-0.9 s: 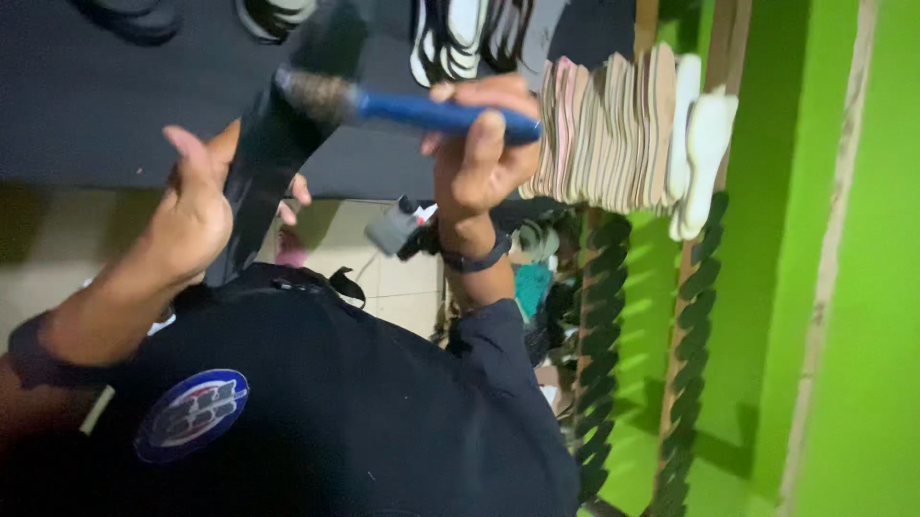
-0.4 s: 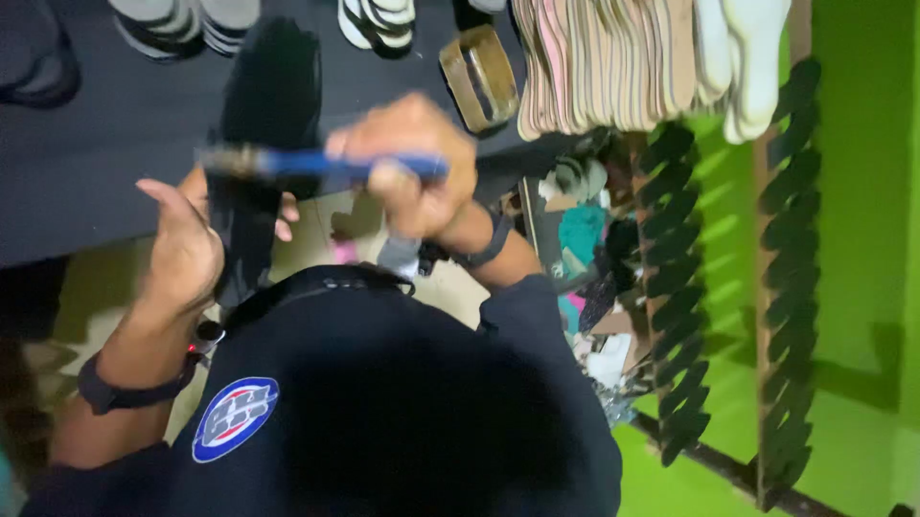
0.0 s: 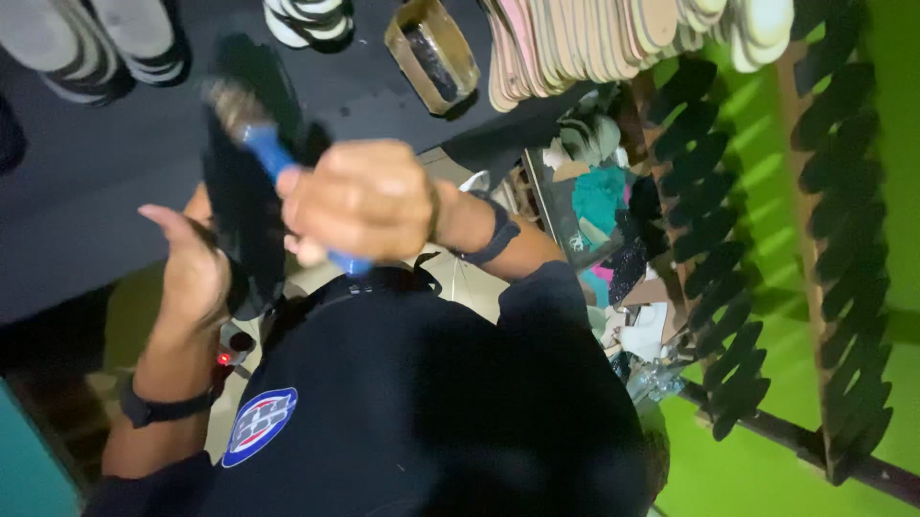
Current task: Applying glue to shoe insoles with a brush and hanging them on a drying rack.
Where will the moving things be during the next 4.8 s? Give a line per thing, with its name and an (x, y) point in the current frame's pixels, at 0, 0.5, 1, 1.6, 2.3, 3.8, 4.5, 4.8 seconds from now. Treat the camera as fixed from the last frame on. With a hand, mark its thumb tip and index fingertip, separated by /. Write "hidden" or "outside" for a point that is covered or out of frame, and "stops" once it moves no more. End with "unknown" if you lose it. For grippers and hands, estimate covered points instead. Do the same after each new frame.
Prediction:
black insole: (252, 180) (280, 170) (254, 160) (206, 168) (190, 179) (153, 184) (188, 179) (187, 140)
blue-handled glue brush: (285, 169) (359, 76) (314, 99) (251, 176) (286, 257) (275, 176) (333, 258) (444, 126)
left hand: (140, 208)/(263, 176) (205, 197)/(289, 188) (182, 175)/(276, 162) (100, 158)/(191, 141) (120, 166)/(152, 110) (50, 161)/(164, 135) (98, 169)/(185, 120) (134, 143)/(204, 105)
right hand: (302, 230)/(302, 194) (400, 90)/(392, 60) (356, 154)/(345, 122) (272, 255)/(262, 221) (305, 308)/(286, 276) (311, 243)/(299, 201) (353, 254)/(337, 235) (479, 130)/(465, 118)

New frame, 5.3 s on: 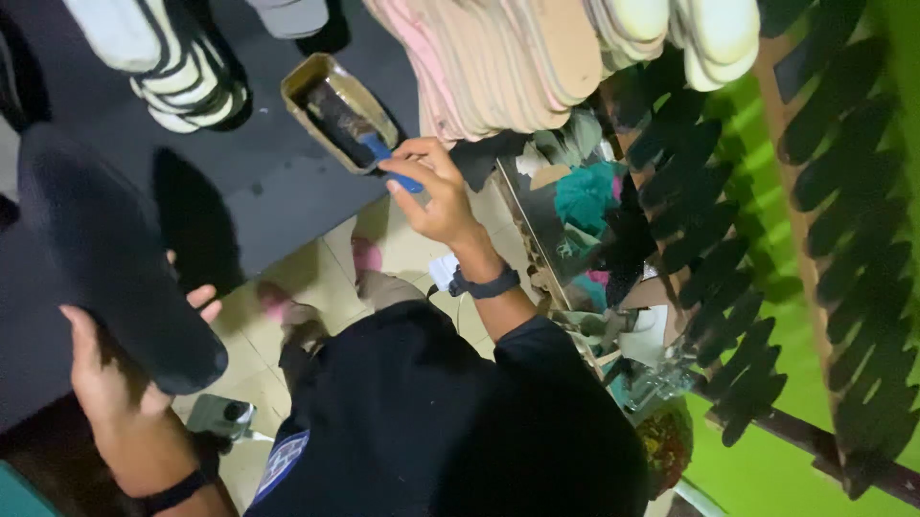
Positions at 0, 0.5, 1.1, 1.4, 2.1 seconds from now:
black insole: (115, 258) (206, 233) (258, 200) (311, 208) (375, 224)
blue-handled glue brush: (377, 148) (356, 138) (236, 109) (236, 109) hidden
left hand: (62, 314)/(141, 258) (146, 260)/(209, 233) (209, 200)/(273, 200) (267, 204)/(312, 201) (339, 216)/(375, 209)
right hand: (395, 183)/(388, 164) (386, 195)/(397, 141) (364, 268)/(361, 250) (359, 283)/(354, 255) (391, 269)/(395, 254)

